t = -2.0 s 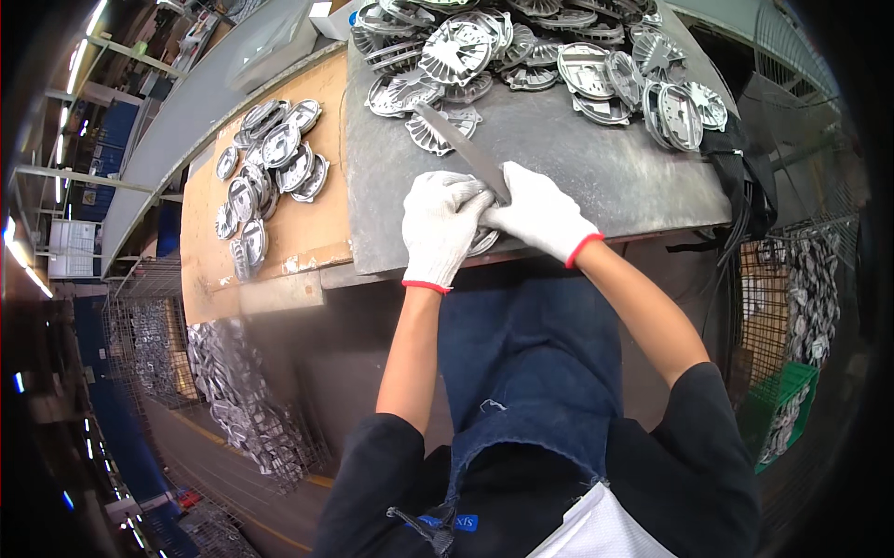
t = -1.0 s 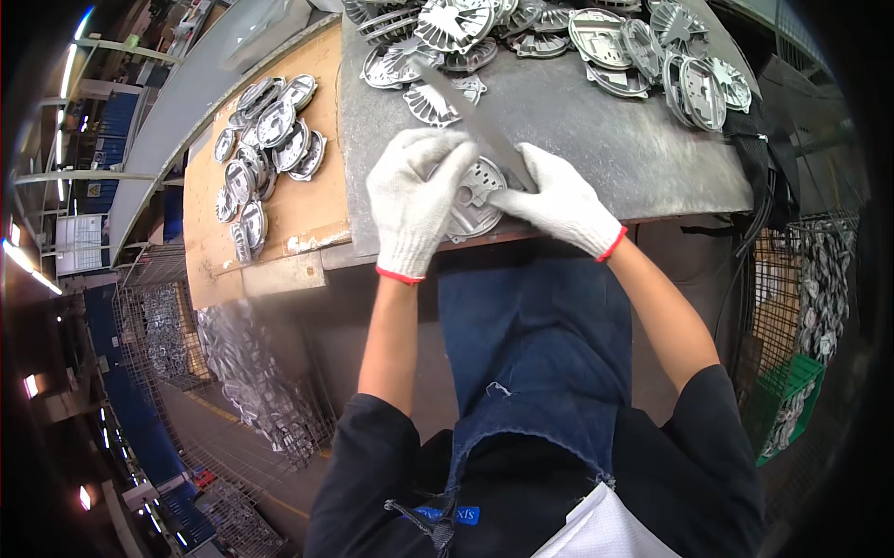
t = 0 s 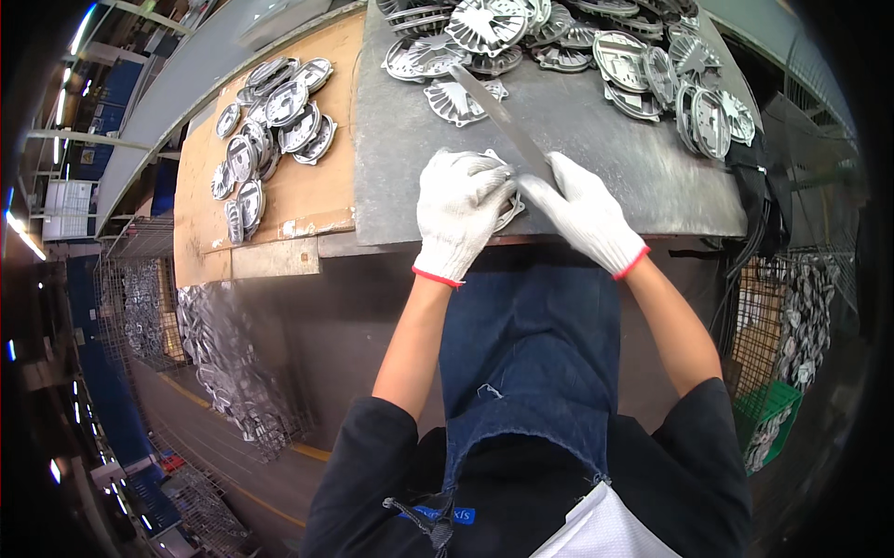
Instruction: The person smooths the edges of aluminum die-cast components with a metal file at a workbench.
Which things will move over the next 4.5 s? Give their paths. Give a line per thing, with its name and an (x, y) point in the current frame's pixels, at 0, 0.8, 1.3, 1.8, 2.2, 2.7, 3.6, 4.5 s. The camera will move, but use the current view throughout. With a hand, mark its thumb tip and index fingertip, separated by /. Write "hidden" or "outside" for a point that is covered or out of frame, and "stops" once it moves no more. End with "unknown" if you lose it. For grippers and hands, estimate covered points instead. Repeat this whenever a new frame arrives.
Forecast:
long flat metal file: (504, 121) (549, 173) (513, 133) (474, 124) (475, 123) (490, 119) (519, 112) (539, 107)
round finned aluminum casting: (489, 191) (494, 190) (489, 188) (471, 188) (471, 195) (401, 164) (287, 124) (298, 128)
round finned aluminum casting: (489, 22) (489, 22) (489, 22) (489, 22) (489, 22) (489, 22) (489, 22) (539, 48)
left hand: (508, 187)/(506, 172) (511, 188)/(509, 178) (508, 186)/(507, 174) (500, 178)/(495, 174) (498, 176)/(494, 165) (488, 110)/(475, 101) (259, 101)/(273, 95) (521, 23)/(522, 29)
right hand: (527, 179)/(540, 174) (576, 242)/(604, 224) (535, 209)/(567, 191) (499, 187)/(519, 172) (499, 183)/(517, 174) (488, 198)/(518, 174) (512, 186)/(532, 174) (516, 178)/(532, 171)

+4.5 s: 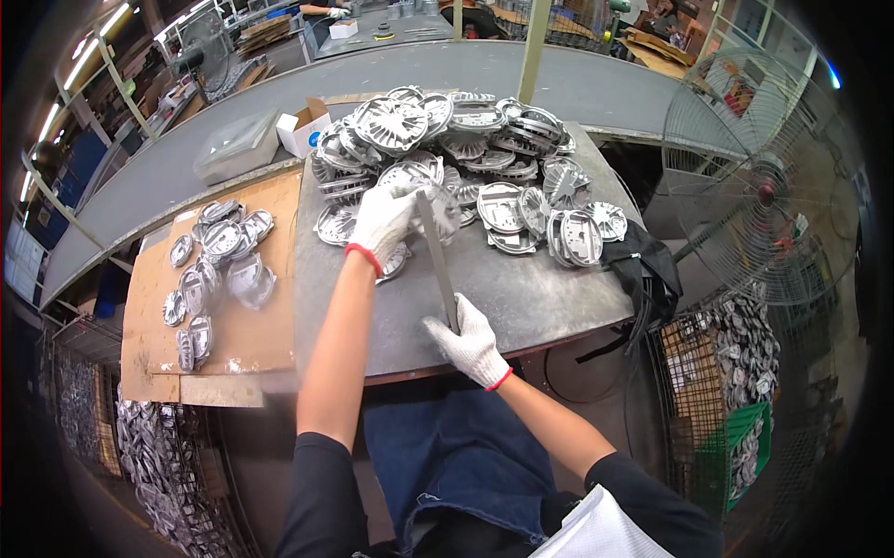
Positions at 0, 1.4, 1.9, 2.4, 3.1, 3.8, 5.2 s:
long flat metal file: (437, 261) (469, 248) (431, 266) (432, 275) (394, 283) (393, 292) (456, 274)
round finned aluminum casting: (434, 212) (391, 341) (395, 341) (394, 343) (391, 343) (387, 342) (398, 345)
left hand: (420, 193)/(422, 197) (389, 302)/(379, 297) (398, 312)/(391, 304) (399, 314)/(393, 307) (399, 316)/(392, 308) (379, 283)/(375, 272) (414, 327)/(408, 316)
right hand: (422, 321)/(436, 313) (458, 309)/(469, 300) (453, 323)/(469, 307) (460, 347)/(478, 323) (412, 327)/(439, 315) (402, 338)/(424, 331) (472, 357)/(495, 337)

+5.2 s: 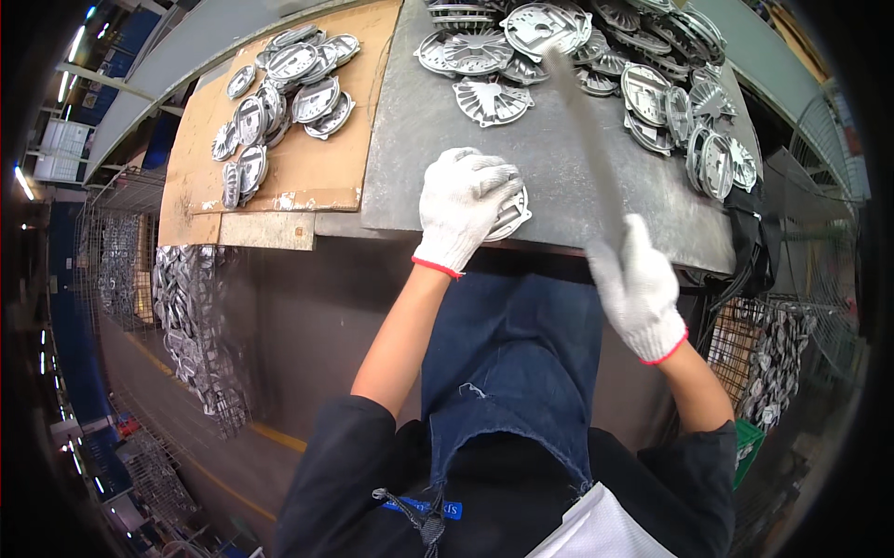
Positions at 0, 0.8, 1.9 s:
long flat metal file: (590, 144) (539, 107) (547, 123)
left hand: (514, 189)/(510, 174) (506, 192)/(501, 175) (499, 172)/(494, 153)
right hand: (582, 248)/(610, 233) (532, 167)/(554, 173) (536, 178)/(547, 178)

